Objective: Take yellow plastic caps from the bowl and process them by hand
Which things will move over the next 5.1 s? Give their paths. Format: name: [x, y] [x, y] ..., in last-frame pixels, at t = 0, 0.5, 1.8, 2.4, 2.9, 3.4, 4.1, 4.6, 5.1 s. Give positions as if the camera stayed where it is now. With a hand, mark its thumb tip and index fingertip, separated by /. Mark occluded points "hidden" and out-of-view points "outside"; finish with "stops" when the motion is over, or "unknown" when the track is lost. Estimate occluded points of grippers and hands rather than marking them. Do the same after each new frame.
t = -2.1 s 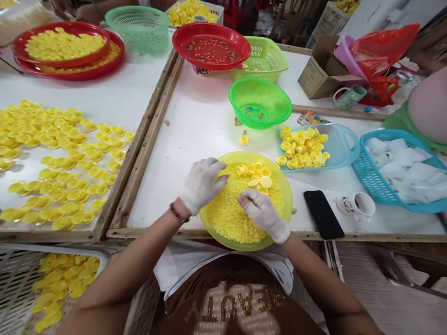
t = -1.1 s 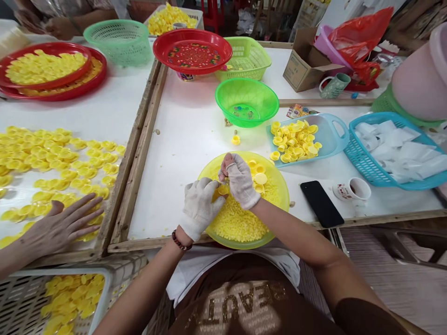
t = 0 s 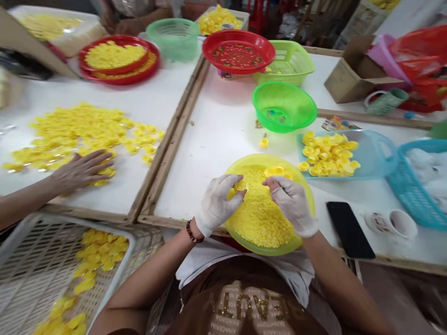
yellow plastic cap: [239, 186] [125, 180] [145, 179] [145, 179] hidden hidden hidden hidden hidden
yellow plastic cap: hidden hidden [260, 197] [253, 199] [198, 167] [133, 186] stops
yellow plastic cap: hidden hidden hidden hidden hidden hidden [273, 189] [257, 187] [253, 192]
left hand: [241, 189]/[241, 177] [141, 173]/[138, 176] [261, 203]/[262, 195] [255, 200]/[257, 193] [200, 174]/[194, 166] [152, 174]/[146, 171] [260, 187]/[265, 185] [246, 188]/[250, 184] [253, 191]/[252, 183]
right hand: [267, 183]/[262, 187] [241, 220]/[245, 214] [292, 162]/[284, 176] [258, 197]/[262, 201] [243, 215]/[250, 207] [275, 182]/[273, 192] [307, 160]/[295, 174] [266, 180]/[266, 185] [260, 188]/[260, 193]

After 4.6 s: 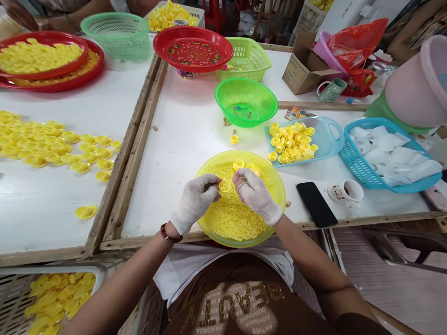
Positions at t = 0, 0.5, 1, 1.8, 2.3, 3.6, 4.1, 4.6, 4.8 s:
yellow plastic cap: [224, 186] [225, 191] [168, 192] [85, 194] stops
yellow plastic cap: hidden hidden hidden hidden [235, 192] hidden [85, 180] stops
yellow plastic cap: hidden hidden hidden hidden hidden hidden hidden [243, 171] [240, 180]
right hand: [235, 177]/[236, 182] [231, 186]/[232, 190] [218, 211]/[223, 204] [258, 169]/[256, 178] [255, 155]/[251, 169] [225, 205]/[225, 197] [237, 188]/[239, 195] [273, 153]/[267, 166] [269, 151]/[263, 163]

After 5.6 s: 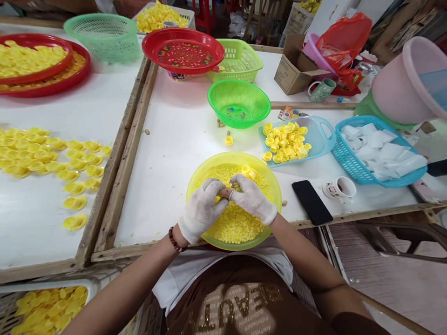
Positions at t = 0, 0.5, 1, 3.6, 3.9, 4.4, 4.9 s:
yellow plastic cap: [223, 195] [220, 192] [207, 192] [39, 233] stops
left hand: [223, 194]/[222, 192] [222, 195]/[221, 187] [210, 188]/[207, 180] [102, 201]/[85, 199] [192, 197]/[188, 187] [234, 196]/[234, 183] [227, 199]/[223, 191]
right hand: [225, 191]/[231, 189] [225, 190]/[226, 190] [225, 190]/[228, 194] [232, 185]/[228, 187] [234, 187]/[233, 191] [238, 186]/[237, 191] [240, 198]/[237, 203]

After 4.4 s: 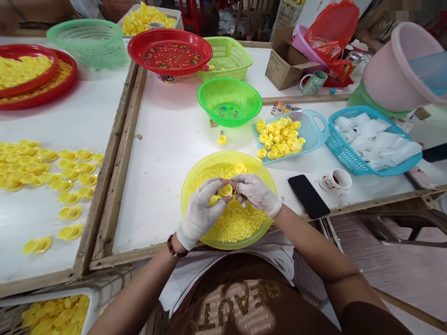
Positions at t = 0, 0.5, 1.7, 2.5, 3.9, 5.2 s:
yellow plastic cap: [225, 191] [219, 195] hidden [42, 215] stops
yellow plastic cap: hidden hidden [224, 187] [205, 192] [155, 187] [133, 184]
left hand: [227, 196]/[227, 183] [221, 199]/[217, 191] unknown
right hand: [231, 185]/[231, 190] [233, 198]/[230, 203] [230, 192]/[225, 186] [215, 199]/[222, 203] [231, 197]/[238, 202] [232, 196]/[238, 201]

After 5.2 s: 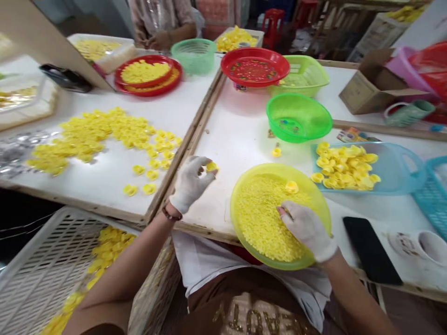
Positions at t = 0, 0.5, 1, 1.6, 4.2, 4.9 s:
yellow plastic cap: [211, 167] [177, 163] [140, 157] stops
yellow plastic cap: [291, 187] [291, 187] [291, 187] [280, 203] hidden hidden
right hand: [280, 208]/[282, 215] [277, 208]/[279, 214] [325, 187]/[319, 198] [316, 174]/[307, 185] unknown

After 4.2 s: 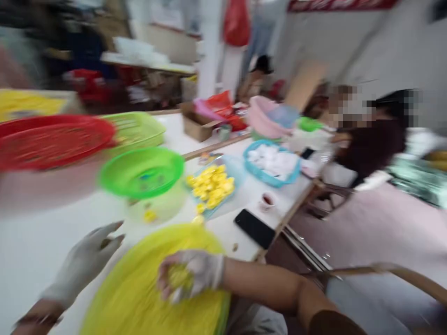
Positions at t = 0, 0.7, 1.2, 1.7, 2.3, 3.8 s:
yellow plastic cap: hidden hidden [153, 293] [157, 296] [145, 305] hidden

